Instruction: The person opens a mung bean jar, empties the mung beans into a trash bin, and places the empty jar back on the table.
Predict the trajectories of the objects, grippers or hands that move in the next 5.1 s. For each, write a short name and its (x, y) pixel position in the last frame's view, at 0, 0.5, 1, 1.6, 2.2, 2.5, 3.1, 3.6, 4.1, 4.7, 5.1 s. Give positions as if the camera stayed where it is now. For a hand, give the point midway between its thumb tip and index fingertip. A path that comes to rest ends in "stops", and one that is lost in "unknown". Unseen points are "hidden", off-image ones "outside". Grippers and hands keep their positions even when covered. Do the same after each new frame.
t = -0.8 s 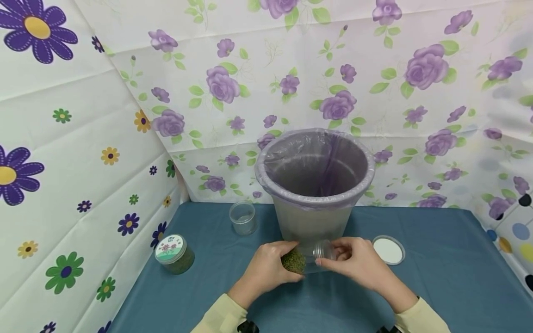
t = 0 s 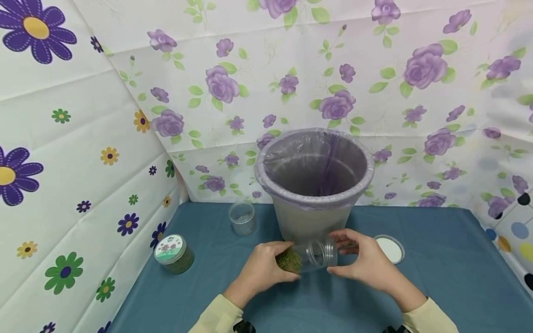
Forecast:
clear plastic mung bean jar: (299, 257) (297, 256) (293, 255) (290, 253) (286, 250) (283, 249) (263, 230) (242, 201) (238, 182) (238, 179) (237, 176)
clear plastic jar lid: (331, 253) (344, 247) (354, 249) (353, 254) (355, 258) stops
left hand: (295, 257) (291, 255) (288, 254) (287, 254) (282, 251) (279, 249) (262, 234) (243, 207) (240, 190) (240, 186) (239, 184)
right hand: (323, 248) (334, 242) (344, 242) (345, 247) (350, 256) (351, 258) (361, 227) (388, 165) (373, 152) (367, 163) (368, 165)

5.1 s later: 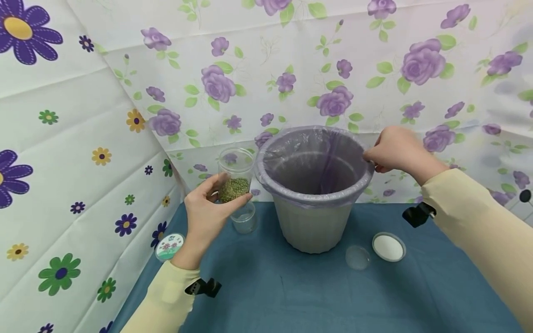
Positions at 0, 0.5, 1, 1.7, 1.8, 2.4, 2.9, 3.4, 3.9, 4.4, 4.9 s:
clear plastic mung bean jar: (234, 176) (231, 169) (237, 145) (258, 142) (259, 142) (265, 141) stops
left hand: (237, 184) (232, 174) (235, 151) (247, 142) (249, 141) (253, 137) stops

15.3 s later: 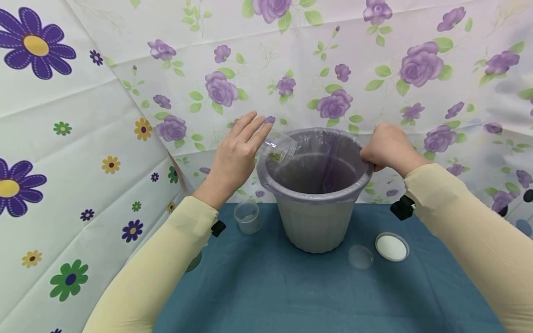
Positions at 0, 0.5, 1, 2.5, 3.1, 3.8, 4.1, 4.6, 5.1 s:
clear plastic mung bean jar: (273, 144) (275, 146) (277, 147) (277, 148) (271, 146) (248, 151) (229, 159) (218, 184) (213, 194)
left hand: (259, 131) (263, 133) (265, 135) (264, 138) (259, 145) (246, 156) (231, 165) (222, 185) (218, 200)

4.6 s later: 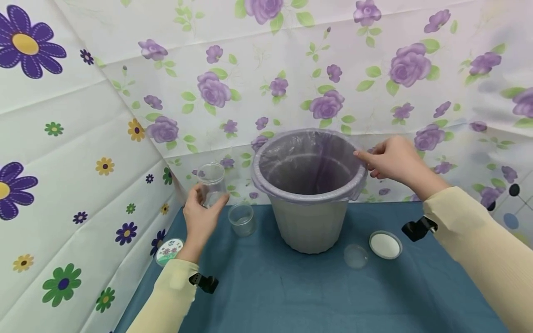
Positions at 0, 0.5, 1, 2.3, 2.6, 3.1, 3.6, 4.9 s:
clear plastic mung bean jar: (212, 186) (206, 196) (208, 207) (214, 219) stops
left hand: (215, 188) (211, 202) (211, 211) (215, 223) (220, 221) (237, 228) (244, 244) (169, 250)
right hand: (355, 161) (354, 163) (353, 164) (362, 164) (373, 175) (374, 212) (357, 247) (352, 250)

